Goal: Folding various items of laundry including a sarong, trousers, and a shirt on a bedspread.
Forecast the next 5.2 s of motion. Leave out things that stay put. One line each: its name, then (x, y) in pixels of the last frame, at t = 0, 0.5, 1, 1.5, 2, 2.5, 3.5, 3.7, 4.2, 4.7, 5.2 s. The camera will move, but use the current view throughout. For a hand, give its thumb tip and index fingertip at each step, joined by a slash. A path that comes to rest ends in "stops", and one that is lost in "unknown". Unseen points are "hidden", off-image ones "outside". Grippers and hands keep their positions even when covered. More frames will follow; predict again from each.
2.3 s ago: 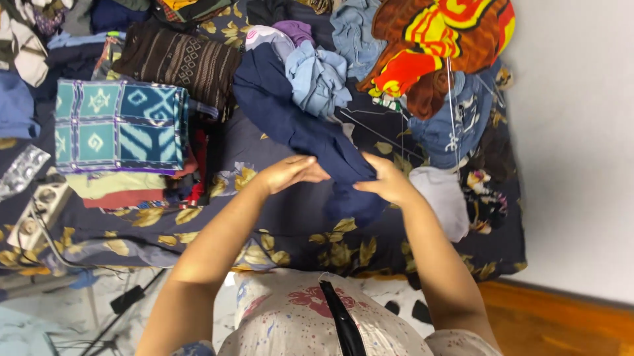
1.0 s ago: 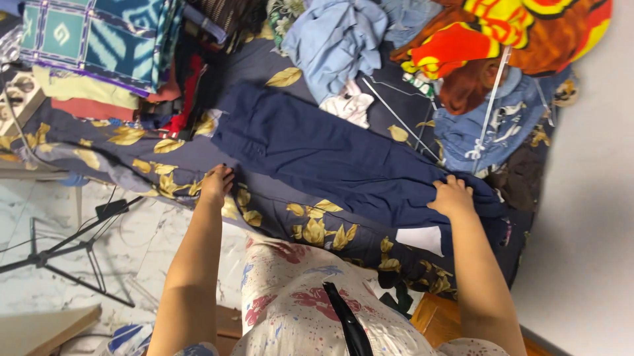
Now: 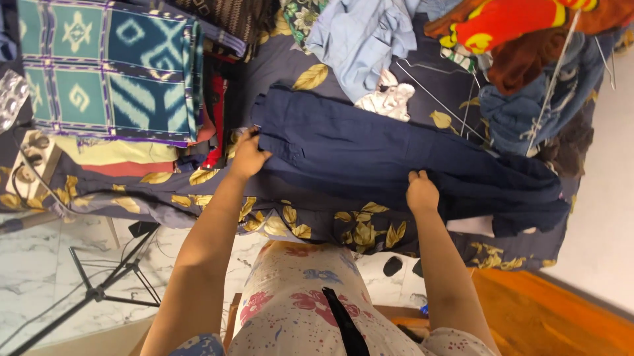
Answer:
navy blue trousers: (401, 158) (416, 159) (400, 149) (398, 151) (430, 154) (412, 160) (416, 179) (448, 192) (470, 199) (495, 182) (432, 185)
left hand: (272, 153)/(265, 137) (313, 167)/(329, 141) (365, 190)/(387, 159) (382, 197)/(376, 158) (369, 177)/(384, 157) (361, 179)/(378, 162) (446, 206)/(437, 171) (504, 229)/(514, 196) (529, 154)/(507, 158) outside (607, 259)/(596, 225)
right hand: (412, 188)/(412, 178) (413, 198)/(417, 192) (478, 188)/(478, 197) (505, 158)/(502, 156) (561, 166)/(579, 155) (547, 220)/(542, 224) (559, 239)/(555, 237) (596, 236)/(594, 231) (571, 206)/(566, 200) (543, 179)/(551, 176) (544, 211)/(542, 207)

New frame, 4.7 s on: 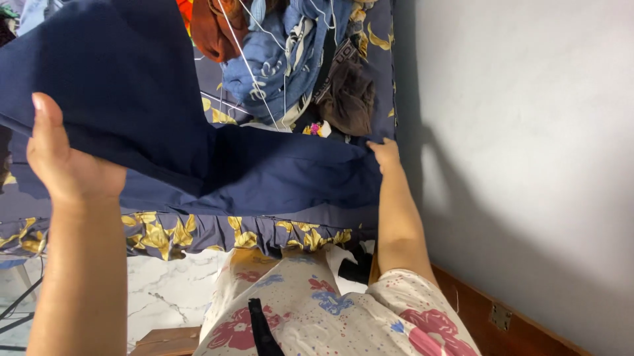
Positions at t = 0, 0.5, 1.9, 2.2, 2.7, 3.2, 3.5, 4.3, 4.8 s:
navy blue trousers: (188, 153) (211, 175) (184, 191) (143, 208) (50, 166) (158, 168) (156, 175) (170, 177) (165, 178)
left hand: (38, 101)/(75, 60) (370, 207)/(360, 173) (346, 245)/(337, 185) (275, 151)/(287, 137) outside (82, 198)/(93, 201) (77, 200)/(80, 200) (101, 198)/(93, 197) (131, 186)/(118, 165)
right hand: (370, 140)/(386, 136) (386, 173)/(389, 169) (375, 178)/(382, 163) (274, 192)/(287, 140) (176, 191)/(179, 164) (209, 215)/(215, 188) (216, 170)/(221, 149) (240, 153)/(254, 130) (208, 185)/(219, 165)

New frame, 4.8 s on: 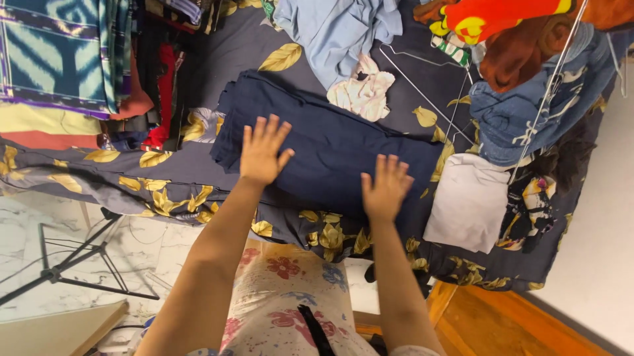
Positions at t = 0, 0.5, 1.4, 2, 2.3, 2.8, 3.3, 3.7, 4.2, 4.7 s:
navy blue trousers: (327, 153) (331, 158) (314, 149) (306, 147) (304, 133) (313, 137) (313, 138) (348, 163) (351, 164) (364, 168)
left hand: (292, 151)/(286, 123) (253, 116)/(236, 111) (275, 115)/(272, 89) (254, 88)/(248, 64) (267, 148)/(270, 122) (229, 157)/(249, 123) (231, 143)/(245, 122) (227, 150)/(228, 130) (263, 143)/(246, 125) (275, 182)/(266, 170)
right hand: (365, 173)/(384, 156) (396, 192)/(416, 179) (343, 160)/(360, 140) (379, 147)/(402, 135) (308, 162)/(318, 141) (402, 209)/(395, 184) (399, 212)/(381, 182) (468, 191)/(461, 175) (425, 162)/(436, 157) (327, 180)/(334, 144)

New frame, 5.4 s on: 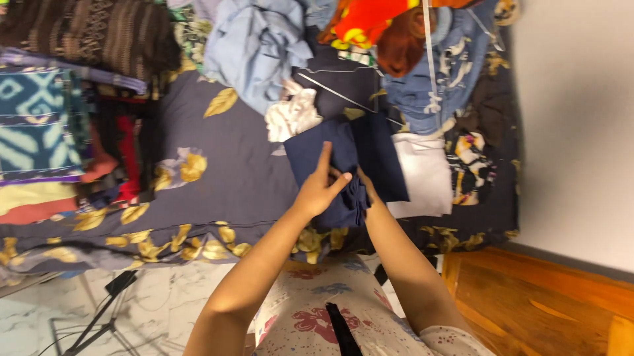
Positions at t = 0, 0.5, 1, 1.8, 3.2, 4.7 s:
navy blue trousers: (342, 166) (335, 168) (341, 170) (316, 155) (177, 149) outside
left hand: (345, 177)/(315, 146) (307, 183)/(286, 158) (320, 181)/(297, 162) (285, 159)/(264, 155) (151, 158)/(143, 145) (74, 14)/outside
right hand: (354, 160)/(337, 164) (350, 176)/(357, 161) (379, 169)/(387, 163) (353, 149)/(357, 141) (266, 147)/(280, 142) outside

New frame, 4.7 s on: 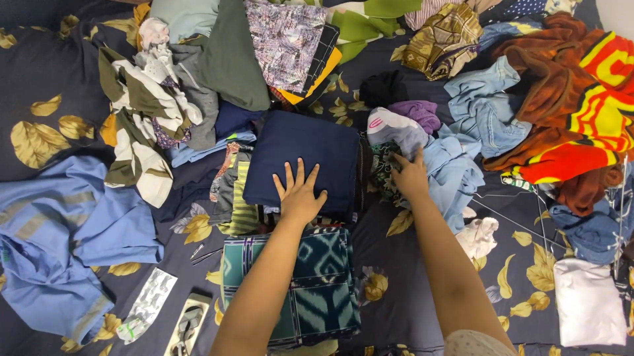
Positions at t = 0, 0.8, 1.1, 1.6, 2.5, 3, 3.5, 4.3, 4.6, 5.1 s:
navy blue trousers: (304, 160) (257, 172) stops
lavender bunny-print shirt: (397, 131) (383, 199) (388, 205) (488, 316) (440, 296) (443, 307) (416, 291) (502, 331) (466, 321) (411, 267)
left hand: (326, 194)/(317, 165) (358, 228)/(353, 199) (392, 288)/(393, 253) (438, 324)/(445, 286) (456, 314)/(474, 300) (357, 292)/(377, 296) (380, 335)/(387, 319) outside (387, 324)/(393, 308) (372, 331)/(369, 325)
right hand: (392, 172)/(396, 152) (402, 278)/(407, 260) (408, 264)/(408, 250) outside (458, 316)/(456, 295) outside (529, 299)/(522, 289) (597, 298)/(584, 274) (543, 285)/(553, 254) (435, 321)/(435, 315)

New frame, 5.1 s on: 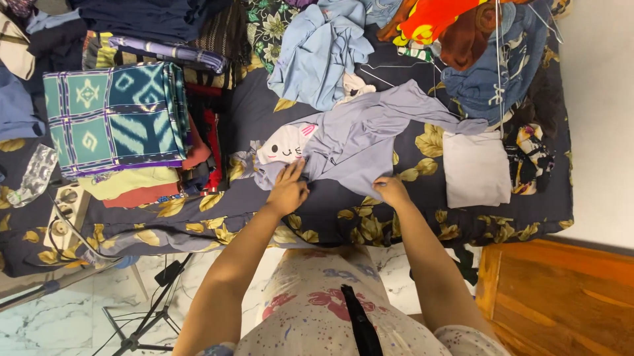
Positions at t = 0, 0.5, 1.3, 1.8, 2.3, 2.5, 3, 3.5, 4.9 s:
lavender bunny-print shirt: (352, 141) (349, 150) (360, 145) (360, 149) (368, 149) (368, 157) (348, 162) (347, 158) (401, 141)
left hand: (306, 193)/(305, 189) (269, 152)/(256, 152) (319, 182)/(310, 176) (333, 189)/(315, 165) (325, 177)/(322, 176) (312, 189)/(311, 189) (278, 189)/(277, 181) (286, 193)/(282, 184) (286, 175)/(280, 171)
right hand: (372, 186)/(374, 183) (448, 167)/(448, 169) (472, 191)/(470, 188) (436, 205)/(439, 185) (459, 216)/(461, 201) (454, 199)/(455, 193) (414, 193)/(423, 181) (405, 197)/(408, 182) (549, 127)/(556, 121)

